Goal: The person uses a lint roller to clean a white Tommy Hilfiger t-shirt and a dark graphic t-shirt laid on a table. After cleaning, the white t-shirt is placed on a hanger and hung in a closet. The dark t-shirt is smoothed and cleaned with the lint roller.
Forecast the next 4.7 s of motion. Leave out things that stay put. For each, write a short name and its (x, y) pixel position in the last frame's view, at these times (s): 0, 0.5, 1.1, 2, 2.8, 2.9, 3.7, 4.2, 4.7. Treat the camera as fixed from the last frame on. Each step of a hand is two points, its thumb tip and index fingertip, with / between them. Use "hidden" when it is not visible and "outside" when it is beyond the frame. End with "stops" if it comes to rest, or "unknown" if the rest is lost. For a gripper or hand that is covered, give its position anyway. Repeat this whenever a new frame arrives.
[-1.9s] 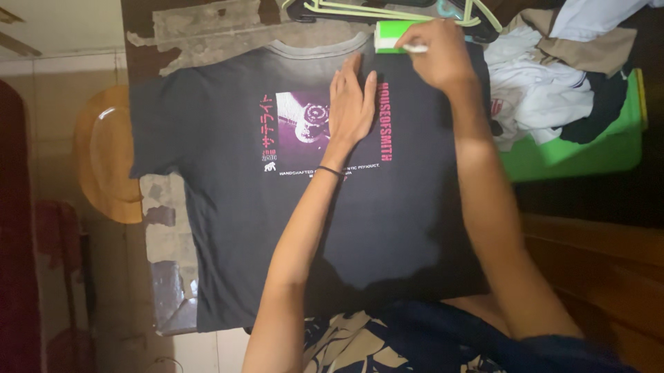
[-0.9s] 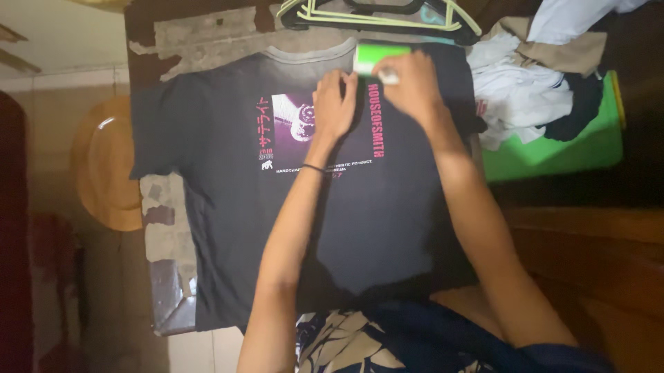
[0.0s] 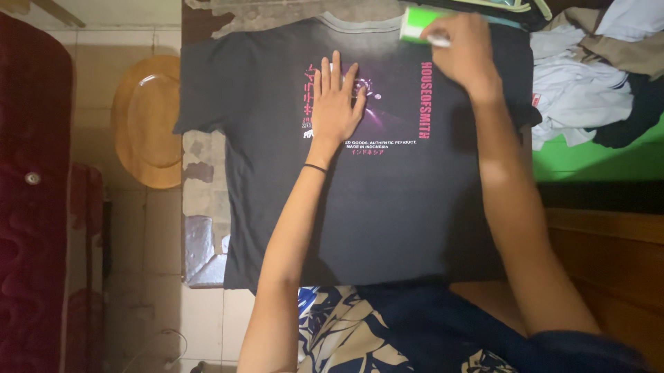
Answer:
green and white lint roller: (426, 28) (407, 146) (400, 84) (375, 45) (363, 50) (360, 38) (346, 71) (335, 134) (322, 50)
left hand: (364, 89)/(354, 64) (365, 89)/(354, 65) (359, 92)/(351, 65) (316, 106)/(304, 78) (317, 107)/(304, 80) (317, 107)/(304, 80) (316, 103)/(293, 76) (267, 103)/(259, 78) (259, 111)/(246, 88)
right hand: (434, 42)/(422, 34) (416, 167)/(403, 157) (416, 95)/(400, 89) (387, 59)/(370, 52) (375, 57)/(359, 53) (370, 42)/(355, 40) (362, 81)/(345, 76) (350, 149)/(333, 144) (336, 61)/(319, 57)

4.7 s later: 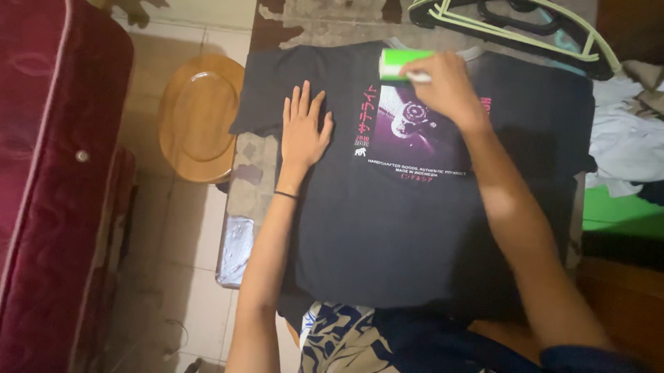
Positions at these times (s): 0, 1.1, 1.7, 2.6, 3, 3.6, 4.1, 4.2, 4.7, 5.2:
green and white lint roller: (406, 67) (397, 46) (384, 121) (375, 141) (364, 68) (370, 81) (369, 135) (370, 173) (364, 63) (335, 192)
left hand: (330, 116)/(321, 92) (328, 116)/(319, 93) (329, 115)/(320, 91) (330, 114)/(320, 89) (326, 112)/(316, 89) (330, 112)/(320, 88) (329, 110)/(319, 86) (329, 110)/(320, 86) (284, 117)/(282, 98) (276, 128)/(266, 109)
right hand: (417, 80)/(401, 74) (402, 60)/(387, 52) (396, 133)/(380, 127) (386, 150)/(374, 147) (371, 83)/(355, 75) (377, 101)/(362, 94) (383, 161)/(367, 150) (387, 195)/(366, 184) (366, 88)/(354, 76) (347, 210)/(332, 202)

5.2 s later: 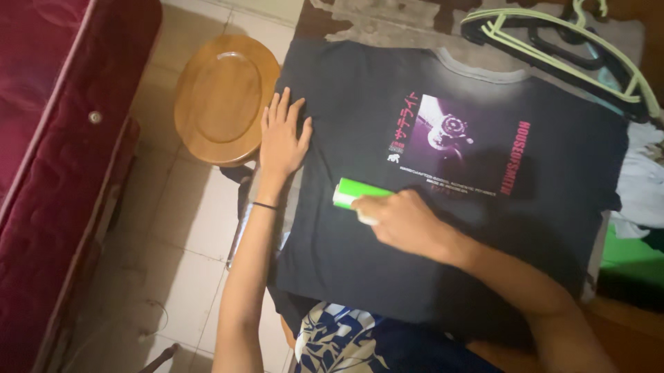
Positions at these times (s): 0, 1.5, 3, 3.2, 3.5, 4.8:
green and white lint roller: (362, 198) (366, 117) (360, 179) (344, 126) (350, 181) (341, 196)
left hand: (308, 122)/(301, 101) (300, 127)/(301, 106) (311, 155)/(303, 151) (305, 152)/(297, 151) (305, 164)/(292, 161) (295, 217)/(276, 216)
right hand: (371, 218)/(357, 207) (372, 140)/(358, 131) (372, 187)/(361, 183) (359, 138)/(340, 134) (361, 190)/(351, 186) (352, 208)/(338, 204)

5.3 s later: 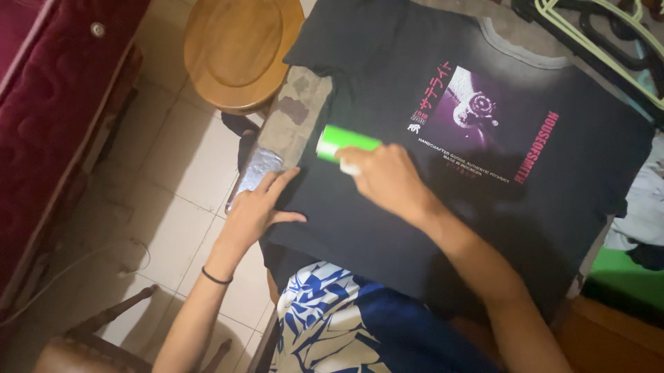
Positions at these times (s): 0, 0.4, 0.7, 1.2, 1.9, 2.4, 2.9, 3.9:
green and white lint roller: (349, 149) (383, 64) (408, 120) (392, 62) (420, 40) (407, 94) (433, 7) (447, 51)
left hand: (305, 221)/(295, 168) (288, 226)/(289, 169) (303, 169)/(306, 139) (334, 93)/(342, 62) (338, 105)/(344, 74) (336, 103)/(343, 72) (343, 98)/(343, 71) (386, 61)/(386, 33)
right hand: (356, 162)/(340, 154) (385, 79)/(373, 70) (417, 130)/(409, 119) (396, 72)/(388, 63) (430, 47)/(417, 43) (419, 115)/(403, 100) (438, 19)/(428, 9) (448, 70)/(438, 57)

